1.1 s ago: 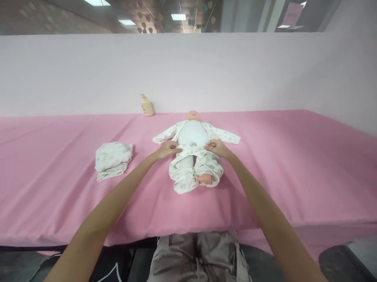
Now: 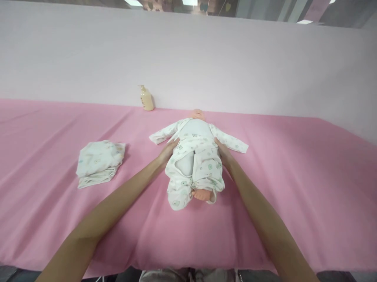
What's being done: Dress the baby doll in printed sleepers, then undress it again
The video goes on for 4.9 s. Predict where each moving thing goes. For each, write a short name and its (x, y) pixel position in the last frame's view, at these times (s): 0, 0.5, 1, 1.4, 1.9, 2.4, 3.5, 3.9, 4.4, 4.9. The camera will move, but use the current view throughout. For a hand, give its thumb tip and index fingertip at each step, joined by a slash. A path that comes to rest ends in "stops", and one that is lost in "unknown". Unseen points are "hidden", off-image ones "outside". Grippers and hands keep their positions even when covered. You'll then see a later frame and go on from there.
baby doll: (196, 145) (199, 149) (199, 149) (199, 149) (200, 148) (201, 151) (200, 148) (200, 144) stops
white printed baby pants: (195, 168) (201, 176) (202, 172) (201, 169) (203, 168) (203, 171) (200, 170) (201, 166) stops
left hand: (182, 139)/(186, 140) (184, 147)/(178, 151) (187, 135)/(187, 137) (183, 132)/(178, 137) (182, 151)/(187, 146) (178, 154)/(184, 151) (183, 150)/(185, 148) (188, 144)/(189, 140) (187, 147)/(190, 146) (185, 147)/(187, 146)
right hand: (214, 137)/(208, 143) (215, 139)/(212, 147) (208, 140)/(212, 141) (211, 132)/(218, 138) (217, 149)/(210, 144) (220, 149)/(220, 150) (215, 150)/(217, 148) (216, 143)/(217, 144) (218, 139)/(220, 141) (219, 136)/(215, 135)

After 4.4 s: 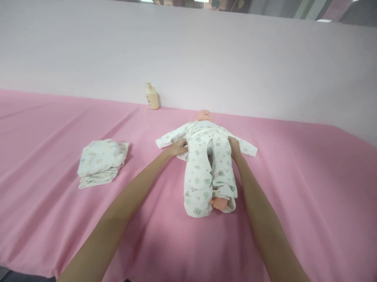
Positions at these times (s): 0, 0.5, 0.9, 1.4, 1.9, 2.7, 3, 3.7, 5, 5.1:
white printed baby top: (206, 129) (206, 129) (207, 130) (208, 132) (213, 133) (201, 122) (197, 111) (209, 116) (211, 113) (211, 114)
left hand: (192, 149)/(195, 149) (190, 149)/(192, 148) (190, 146)/(192, 142) (185, 146)/(184, 144) (202, 137)/(203, 133) unknown
right hand: (224, 143)/(227, 145) (226, 140)/(222, 138) (223, 139)/(222, 139) (229, 137)/(229, 134) (239, 126)/(239, 118) (208, 126)/(209, 129) (208, 123)/(209, 124) (209, 121)/(205, 122) (207, 122)/(205, 123) (207, 122)/(205, 123)

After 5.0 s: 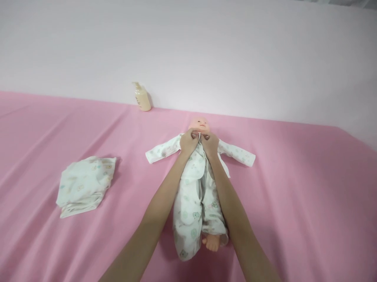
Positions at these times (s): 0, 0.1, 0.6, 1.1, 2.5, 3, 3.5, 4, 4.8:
left hand: (197, 136)/(199, 132) (197, 136)/(199, 131) (197, 134)/(198, 131) (197, 135)/(198, 132) (197, 136)/(201, 129) (201, 145)/(200, 150) (202, 145)/(204, 150) (203, 147)/(205, 146) (204, 142)/(200, 135)
right hand: (202, 135)/(199, 135) (202, 135)/(199, 135) (202, 135)/(199, 135) (200, 135)/(199, 134) (203, 134)/(201, 136) (206, 144)/(205, 145) (211, 146)/(207, 147) (210, 146)/(205, 146) (209, 146)/(204, 146)

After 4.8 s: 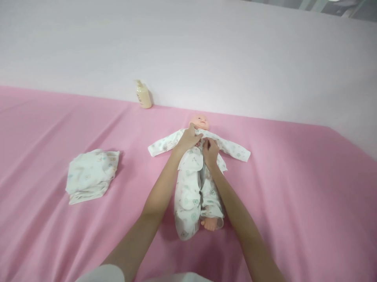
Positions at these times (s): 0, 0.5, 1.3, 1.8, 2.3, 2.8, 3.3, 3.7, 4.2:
white printed baby top: (200, 150) (199, 150) (200, 147) (200, 148) (200, 148) (200, 148) (200, 148) (199, 161) (199, 161)
left hand: (203, 136)/(199, 130) (200, 140)/(200, 132) (199, 154)/(201, 155) (203, 150)/(203, 147) (203, 151)/(202, 145) (203, 149)/(201, 142) (200, 156)/(201, 146) (197, 191)/(181, 194) (194, 220)/(184, 218)
right hand: (207, 140)/(202, 140) (204, 141)/(203, 142) (212, 150)/(209, 154) (209, 149)/(204, 149) (208, 146)/(204, 145) (204, 151)/(203, 148) (201, 149)/(207, 145) (207, 204)/(212, 189) (208, 235)/(207, 224)

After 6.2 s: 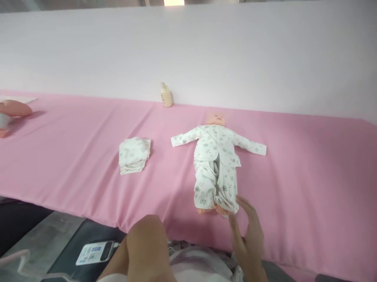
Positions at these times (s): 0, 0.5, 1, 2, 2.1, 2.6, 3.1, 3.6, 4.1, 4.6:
right hand: (235, 216)/(239, 201) (238, 226)/(238, 214) (234, 150)/(232, 145) (220, 129)/(218, 126) (220, 128)/(218, 127) (220, 129)/(218, 129) stops

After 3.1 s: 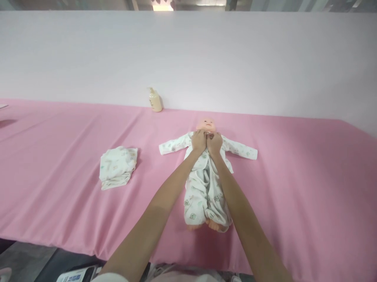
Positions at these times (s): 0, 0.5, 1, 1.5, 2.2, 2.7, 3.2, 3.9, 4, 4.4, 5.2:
left hand: (205, 133)/(207, 134) (205, 132)/(207, 134) (205, 133)/(207, 133) (206, 134)/(207, 135) (207, 140)/(207, 142) (208, 139)/(208, 143) (209, 141)/(209, 144) (210, 138)/(210, 142) (210, 139)/(210, 142) (207, 153)/(210, 144) (206, 150)/(211, 144)
right hand: (209, 135)/(208, 136) (209, 135)/(207, 137) (210, 135)/(207, 137) (210, 136)/(206, 136) (212, 143)/(211, 143) (213, 142)/(212, 143) (214, 143)/(212, 142) (214, 142)/(211, 135) (214, 142)/(211, 136) (212, 154)/(211, 154) (210, 153)/(213, 158)

